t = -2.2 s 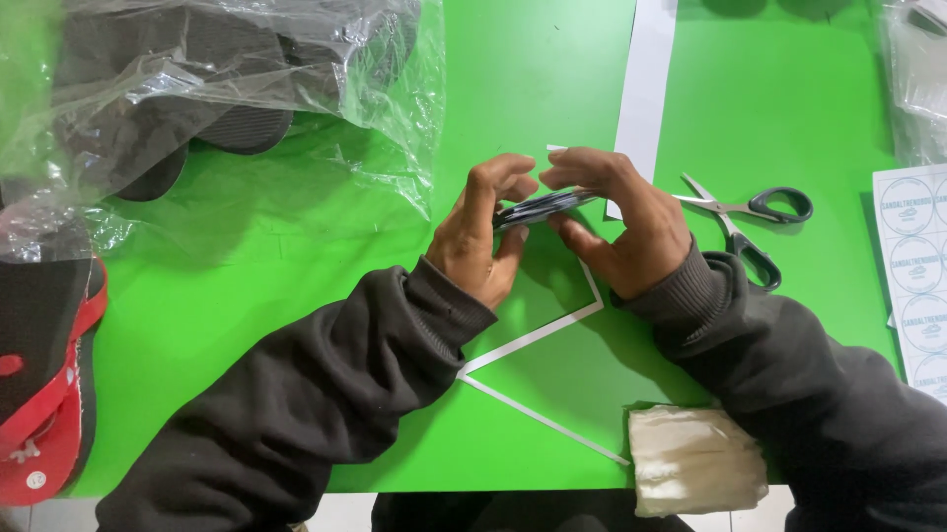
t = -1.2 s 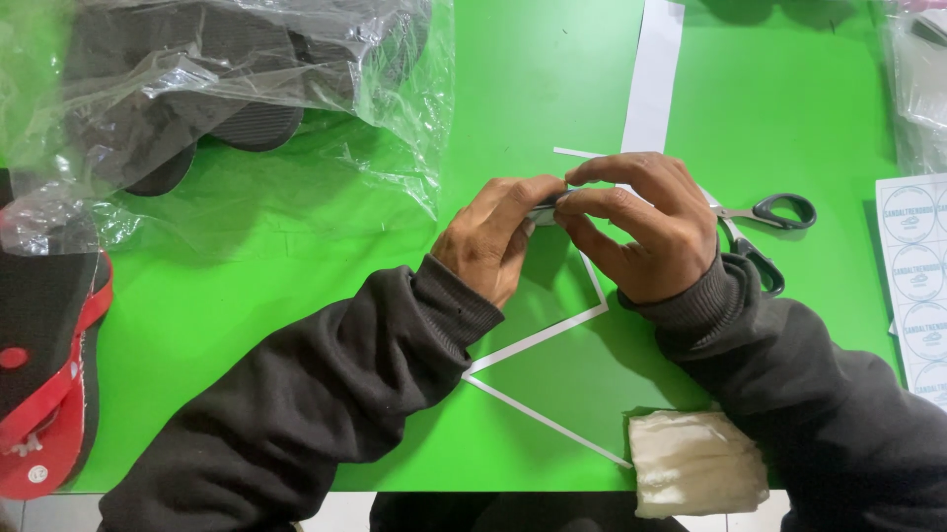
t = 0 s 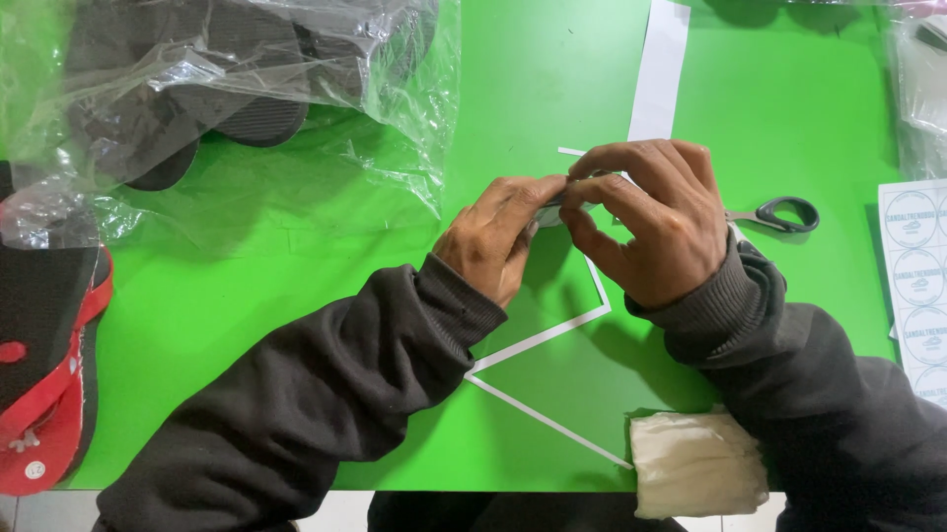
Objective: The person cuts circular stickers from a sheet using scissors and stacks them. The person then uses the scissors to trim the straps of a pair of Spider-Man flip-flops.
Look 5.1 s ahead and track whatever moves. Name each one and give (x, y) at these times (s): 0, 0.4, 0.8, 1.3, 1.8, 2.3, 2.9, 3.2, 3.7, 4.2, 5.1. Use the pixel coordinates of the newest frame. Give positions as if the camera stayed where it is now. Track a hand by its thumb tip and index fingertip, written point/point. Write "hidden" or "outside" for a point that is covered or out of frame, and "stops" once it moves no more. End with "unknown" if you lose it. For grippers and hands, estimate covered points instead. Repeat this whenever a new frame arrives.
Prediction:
stack of cut stickers: (550, 213) (561, 205) (567, 201) (548, 210) (537, 216) (554, 213) (543, 220) (542, 225) (542, 221) (534, 214) (501, 158)
folded white tissue: (697, 464) (697, 464) (697, 464) (697, 464) (697, 464) (697, 464) (697, 464) (697, 464) (695, 465) (700, 357) (759, 271)
long thin bent paper strip: (539, 338) (539, 338) (539, 338) (539, 338) (539, 338) (539, 338) (539, 338) (539, 338) (539, 338) (539, 338) (506, 277)
left hand: (523, 222)/(561, 181) (519, 223)/(566, 182) (523, 229)/(561, 176) (549, 227)/(547, 168) (533, 237)/(541, 170) (549, 222)/(555, 173) (546, 237)/(538, 173) (540, 236)/(539, 179) (527, 227)/(531, 187) (530, 223)/(527, 185) (509, 171)/(491, 128)
right hand: (570, 195)/(574, 203) (590, 190)/(593, 195) (572, 218)/(595, 137) (556, 233)/(568, 145) (555, 226)/(547, 189) (567, 229)/(579, 147) (569, 226)/(558, 177) (561, 231)/(546, 193) (722, 524)/(659, 422) (707, 341)/(694, 317) (540, 269)/(553, 265)

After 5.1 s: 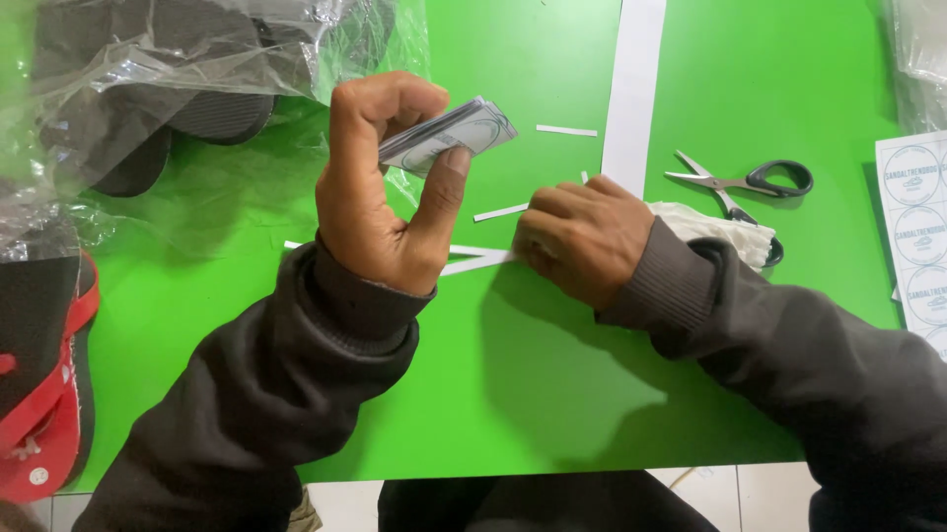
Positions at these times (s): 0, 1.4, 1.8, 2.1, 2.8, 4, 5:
stack of cut stickers: (447, 136) (480, 160) (453, 151) (470, 168) (521, 192) (522, 197) (744, 284)
folded white tissue: (716, 235) (576, 327) (544, 351) (544, 351) (544, 351) (544, 351) (561, 356)
wide white paper strip: (632, 92) (632, 92) (632, 92) outside (802, 25) (846, 35) (863, 79)
long thin bent paper strip: (481, 260) (602, 81) (573, 86) outside (705, 82) (830, 70) (851, 118)
short thin paper scrap: (567, 130) (567, 130) (469, 111) (702, 86) stops
left hand: (454, 148)/(434, 105) (485, 172)/(469, 135) (461, 167)/(433, 128) (476, 179)/(457, 146) (523, 210)/(503, 157) (523, 215)/(508, 167) (570, 453)/(622, 331)
right hand: (521, 250)/(533, 245) (589, 354)/(584, 267) (508, 161)/(476, 92) (663, 64)/(652, 11) (731, 108)/(731, 47) (805, 91)/(817, 42) (775, 292)/(766, 246)

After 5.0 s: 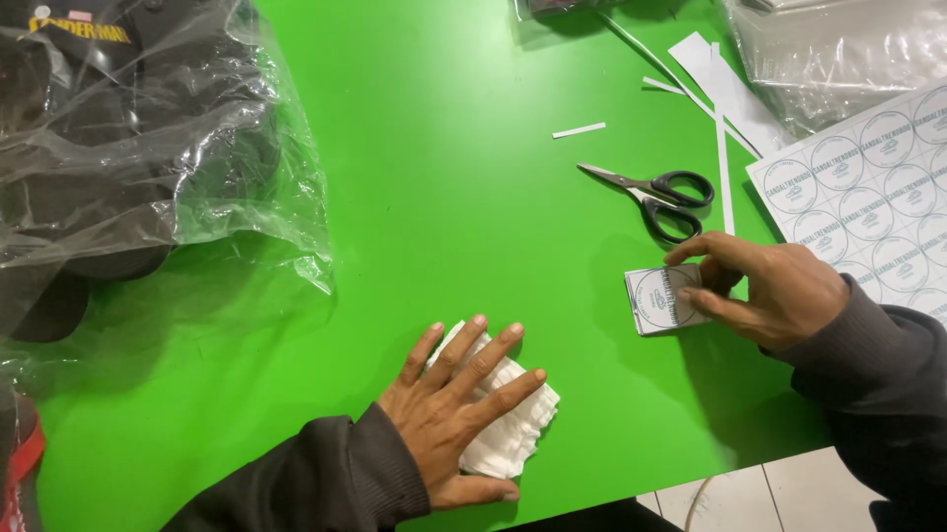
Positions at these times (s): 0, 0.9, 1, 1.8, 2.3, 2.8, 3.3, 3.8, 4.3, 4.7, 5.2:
stack of cut stickers: (666, 299) (655, 275) stops
folded white tissue: (496, 406) (541, 361) (542, 360) (530, 362) stops
black Spider-Man flip-flop: hidden hidden hidden hidden hidden (96, 203) (96, 203) (100, 195) (108, 191) (109, 189) (77, 223)
left hand: (516, 505)/(539, 375) (567, 454)/(585, 332) (568, 461)/(586, 329) (151, 287)/(114, 268) (111, 365)/(72, 340) (203, 235)/(111, 152) (198, 245)/(118, 154) (203, 230)/(65, 165) (160, 257)/(81, 176) (167, 263)/(87, 172) (80, 250)/(68, 216)
right hand: (694, 302)/(676, 260) (641, 314)/(653, 234) (630, 315)/(652, 229) (634, 295)/(650, 253) (632, 291)/(643, 258) (641, 284)/(651, 254) stops

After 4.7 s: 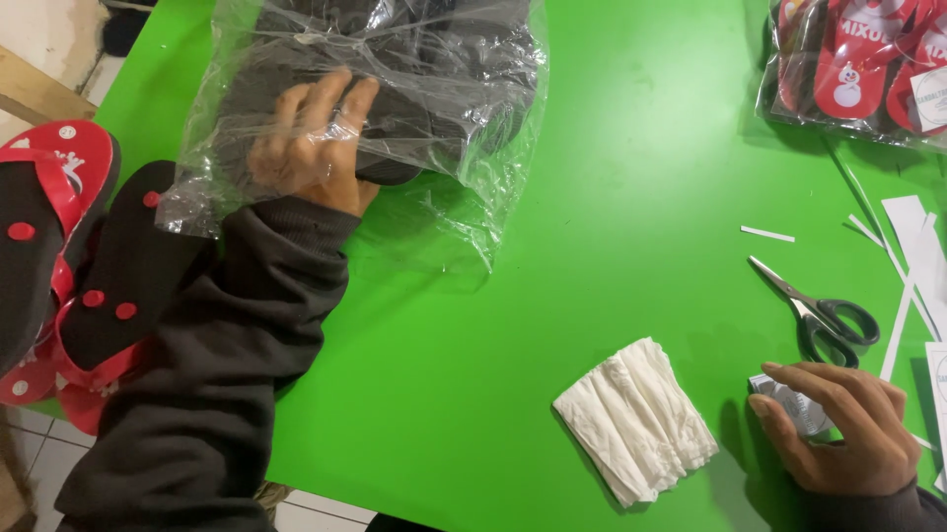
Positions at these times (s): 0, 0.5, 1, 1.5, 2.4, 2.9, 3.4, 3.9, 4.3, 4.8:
folded white tissue: (635, 421) (635, 421) (635, 421) (635, 421) (635, 421) (635, 421) (635, 421) (635, 421) (638, 431) (664, 466)
black Spider-Man flip-flop: (367, 106) (371, 128) (418, 273) (462, 227) (675, 262) (664, 259) (722, 238) (750, 226) (690, 242) (584, 286)
black Spider-Man flip-flop: hidden hidden hidden hidden (401, 160) (387, 209) (586, 310) (679, 257) stops
left hand: (362, 183)/(368, 87) (365, 149)/(360, 118) (412, 304)/(425, 276) (433, 233)/(425, 204) (378, 174)/(333, 174) (373, 222)/(351, 247) (553, 300)/(529, 312) (620, 280)/(579, 276) (628, 526)/(675, 439) (675, 531)/(673, 467)
right hand: (758, 402)/(784, 375) (759, 403)/(784, 375) (757, 409)/(775, 374) (750, 427)/(764, 389) (736, 324)/(722, 289) (727, 321)/(720, 293) (772, 303)/(772, 276) (786, 302)/(786, 273) (746, 332)/(742, 275) (657, 400)/(648, 333)

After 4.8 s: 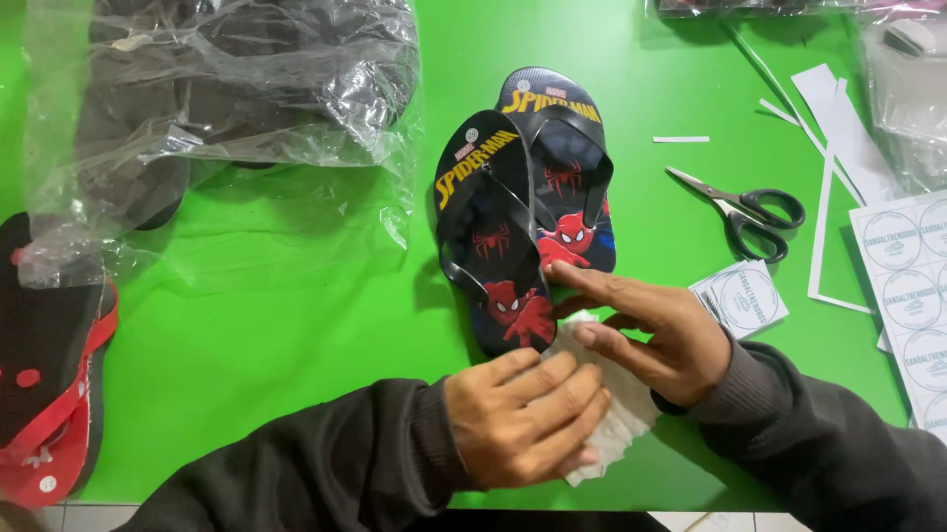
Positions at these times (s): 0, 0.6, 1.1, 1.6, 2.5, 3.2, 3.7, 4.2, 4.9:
folded white tissue: (599, 396) (567, 392) (567, 392) (567, 392) (580, 350) (796, 119) (829, 186) (860, 180) (860, 180)
black-handled scissors: (735, 210) (735, 210) (735, 210) (735, 210) (735, 210) (735, 210) (735, 210) (735, 210) (763, 213)
wide white paper strip: (843, 133) (843, 133) (843, 133) (843, 133) (843, 133) (847, 89) (848, 105) stops
long thin bent paper strip: (826, 192) (826, 192) (826, 192) (826, 192) (826, 192) (826, 251) (853, 293) stops
black Spider-Man flip-flop: (490, 236) (480, 215) (481, 198) (510, 179) (512, 231) stops
black Spider-Man flip-flop: (562, 177) (560, 177) (570, 181) (595, 176) stops
left hand: (603, 459)/(603, 395) (540, 332)/(560, 283) (526, 310)/(563, 274) (523, 286)/(573, 268) (580, 295)/(615, 227) (580, 292)/(613, 226) (578, 292)/(615, 225) (581, 293)/(614, 227) (552, 350)/(558, 291)
right hand: (584, 333)/(561, 269) (561, 289)/(567, 232) (587, 244)/(626, 137) (717, 180)/(715, 137) (605, 364)/(593, 341) (805, 140)/(822, 130) (844, 222)/(860, 196) (816, 249)/(847, 205) (755, 251)/(783, 221)

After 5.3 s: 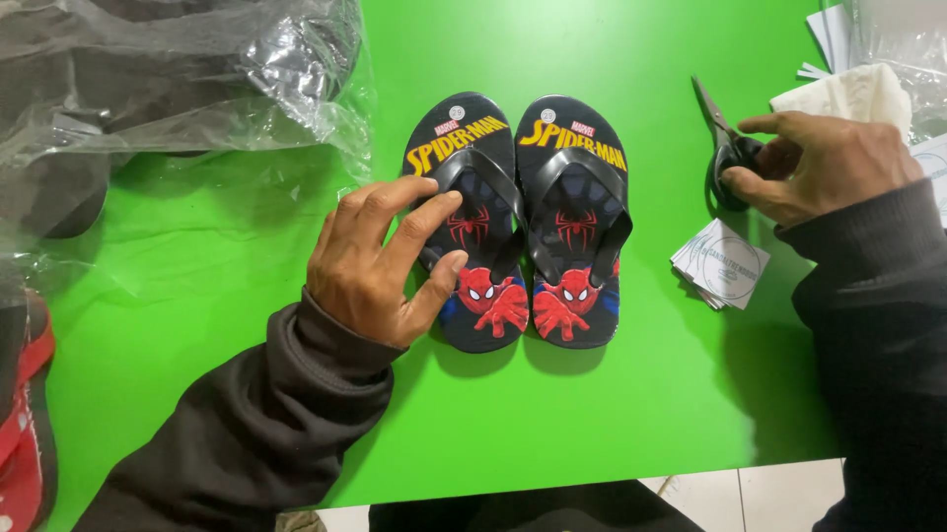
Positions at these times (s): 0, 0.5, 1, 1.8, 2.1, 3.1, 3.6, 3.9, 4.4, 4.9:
black-handled scissors: (725, 143) (698, 110) (681, 174) (740, 152) (751, 158) (701, 203) (684, 180) (647, 205) (607, 200) (612, 211)
black Spider-Man flip-flop: (573, 222) (573, 222) (573, 222) (580, 231) (596, 174) (553, 214) (551, 225) (543, 232) (539, 244) (538, 241)
left hand: (457, 248)/(451, 198) (483, 261)/(476, 205) (526, 258)/(529, 179) (595, 178)/(623, 158) (555, 142)/(554, 129) (552, 260)/(493, 246) (520, 214)/(499, 200) (512, 220)/(491, 204) (506, 217)/(496, 200) (510, 232)/(502, 218)
right hand: (739, 177)/(747, 121) (702, 143)/(726, 90) (657, 209)/(677, 161) (682, 192)/(708, 138) (667, 233)/(684, 148) (641, 253)/(675, 194) (640, 255)/(644, 183) (639, 255)/(636, 202) (639, 234)/(639, 206) (648, 255)/(644, 212)

